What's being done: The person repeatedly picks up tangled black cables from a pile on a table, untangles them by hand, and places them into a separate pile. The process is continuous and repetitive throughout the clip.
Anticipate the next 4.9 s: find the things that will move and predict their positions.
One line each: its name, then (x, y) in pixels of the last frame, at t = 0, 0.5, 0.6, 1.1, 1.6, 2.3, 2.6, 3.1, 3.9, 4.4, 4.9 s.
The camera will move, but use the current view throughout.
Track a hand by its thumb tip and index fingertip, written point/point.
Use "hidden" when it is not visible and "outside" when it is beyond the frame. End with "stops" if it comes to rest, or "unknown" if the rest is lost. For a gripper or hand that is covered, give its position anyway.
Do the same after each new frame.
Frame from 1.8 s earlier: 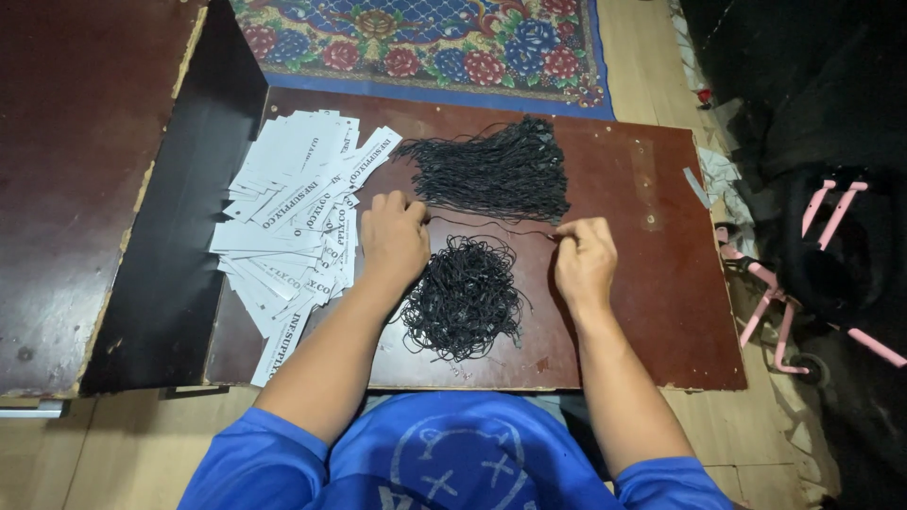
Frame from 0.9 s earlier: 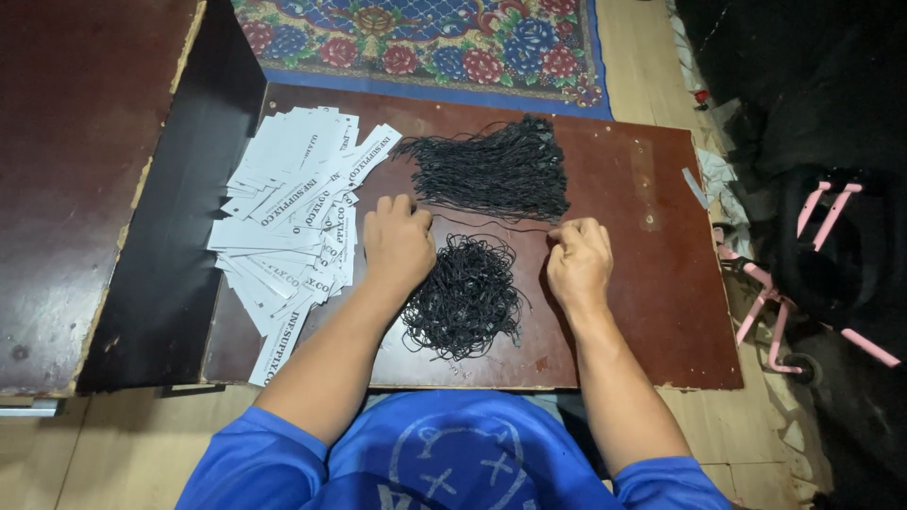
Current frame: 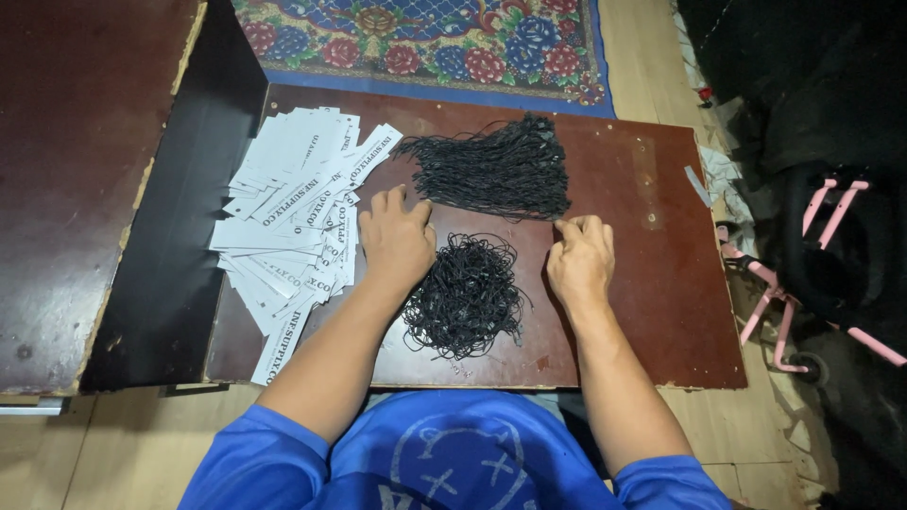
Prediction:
left hand: (424, 227)/(426, 209) (429, 224)/(427, 201) (438, 219)/(437, 204) (475, 263)/(468, 256) (468, 235)/(467, 222) (470, 249)/(476, 239) (472, 244)/(474, 239) (471, 247)/(476, 238) (476, 255)/(477, 242) (479, 264)/(493, 229) (479, 265)/(494, 240)
right hand: (565, 245)/(557, 230) (563, 238)/(558, 221) (552, 237)/(548, 222) (520, 252)/(515, 238) (521, 253)/(516, 239) (516, 253)/(515, 238) (515, 254)/(515, 239) (508, 255)/(512, 232) (492, 267)/(490, 243) (486, 269)/(484, 257) (488, 266)/(493, 264)

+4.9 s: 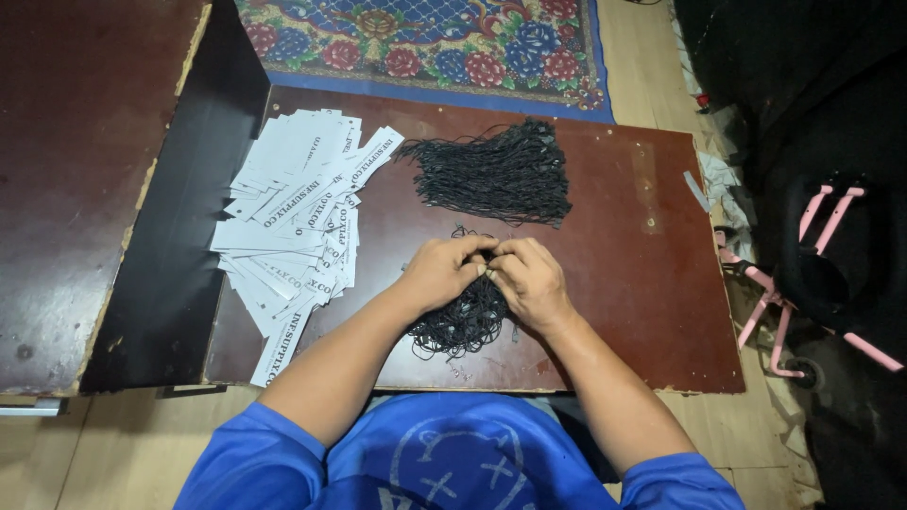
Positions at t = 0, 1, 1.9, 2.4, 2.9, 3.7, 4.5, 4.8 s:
left hand: (480, 267)/(495, 242) (482, 266)/(481, 262) (485, 268)/(481, 270) (483, 269)/(481, 269) (484, 273)/(481, 267) (490, 272)/(477, 268) (484, 267)/(476, 264) (488, 268)/(485, 256)
right hand: (489, 268)/(493, 267) (492, 267)/(494, 265) (496, 265)/(497, 263) (495, 264)/(490, 261) (501, 262)/(505, 262) (510, 253)/(511, 256) stops

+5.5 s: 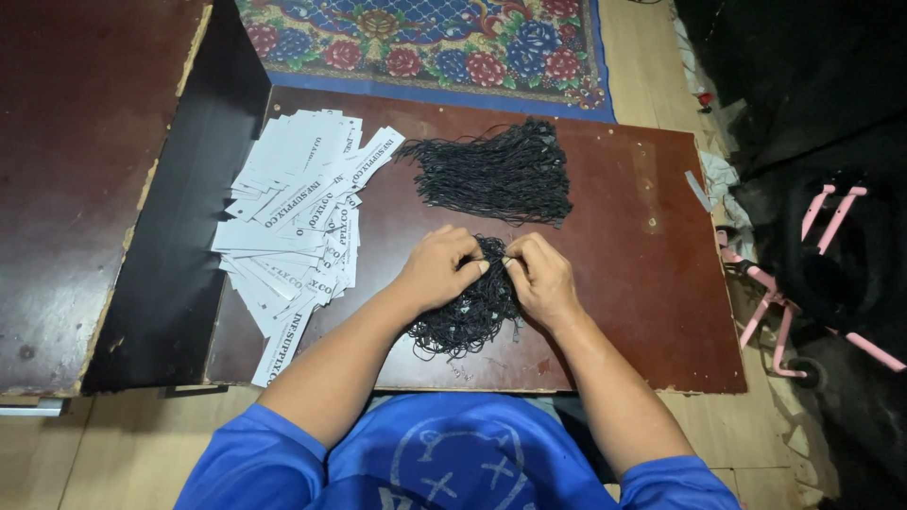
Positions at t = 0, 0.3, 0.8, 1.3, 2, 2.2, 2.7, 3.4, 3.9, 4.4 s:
thin black cord: hidden hidden (501, 254) (498, 237) (494, 234) (495, 234) (495, 237) (502, 237) (499, 262) (500, 258)
left hand: (484, 267)/(476, 264) (482, 267)/(476, 264) (488, 267)/(485, 265) (466, 239)/(465, 243) (442, 211)/(446, 216) (444, 217)/(447, 225) (446, 228)/(445, 230) (468, 256)/(467, 260) (495, 267)/(487, 204) (481, 266)/(482, 267)
right hand: (507, 257)/(509, 257) (510, 255)/(510, 256) (513, 252)/(515, 253) (534, 241)/(534, 243) (553, 237)/(554, 234) (552, 235)/(551, 226) (549, 235)/(548, 226) (538, 243)/(537, 235) (508, 262)/(507, 260) (520, 254)/(524, 253)

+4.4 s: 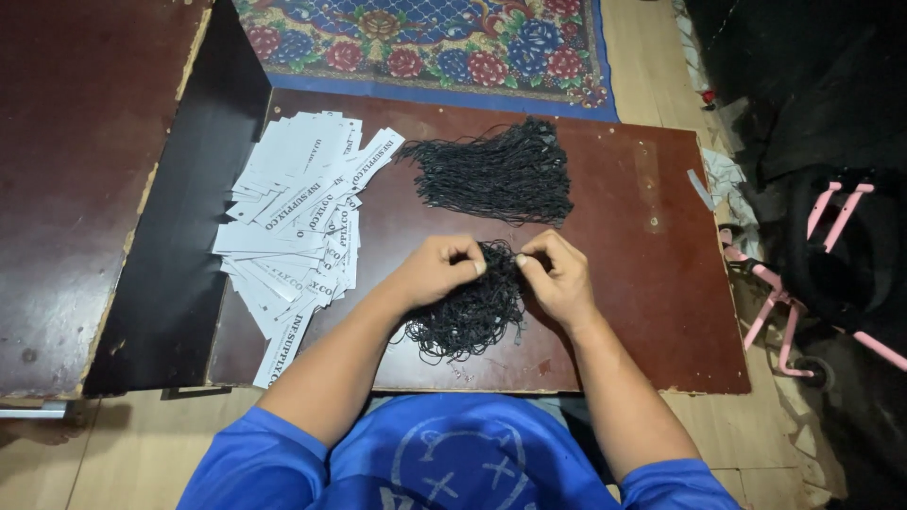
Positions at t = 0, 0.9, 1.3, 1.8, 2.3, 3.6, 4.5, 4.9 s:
thin black cord: (500, 258) (489, 229) (491, 227) (495, 268) (494, 227) (494, 225) (493, 217) hidden
left hand: (482, 266)/(483, 267) (438, 212)/(436, 220) (435, 213)/(436, 215) (483, 257)/(489, 256) (437, 205)/(435, 214) (432, 238)/(434, 221) (440, 228)/(438, 200) (474, 252)/(467, 246)
right hand: (521, 254)/(525, 253) (540, 251)/(536, 240) (544, 244)/(544, 233) (503, 275)/(510, 230) (545, 241)/(535, 237) (554, 245)/(554, 240) (548, 239)/(548, 227) (497, 277)/(499, 269)

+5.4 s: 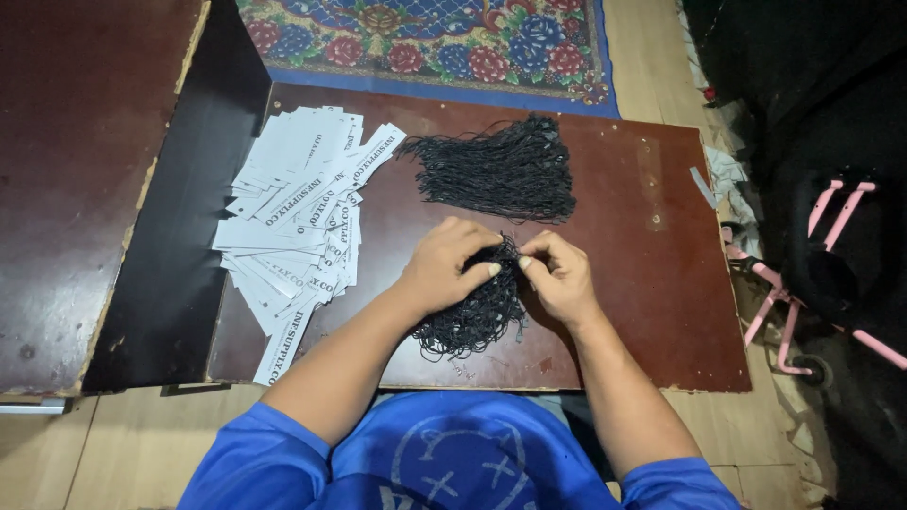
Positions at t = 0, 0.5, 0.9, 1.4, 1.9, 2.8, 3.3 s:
thin black cord: (510, 256) (505, 262) (502, 269) (511, 236) (508, 254) (493, 226) (494, 226)
left hand: (496, 267)/(500, 244) (494, 269)/(491, 267) (501, 280)/(502, 266) (473, 246)/(472, 253) (504, 271)/(496, 201) (437, 218)/(427, 217) (431, 221)/(426, 213)
right hand: (524, 256)/(525, 254) (514, 260)/(505, 253) (506, 263)/(500, 260) (554, 233)/(546, 224) (523, 253)/(517, 244) (549, 237)/(548, 232) (562, 238)/(556, 228)

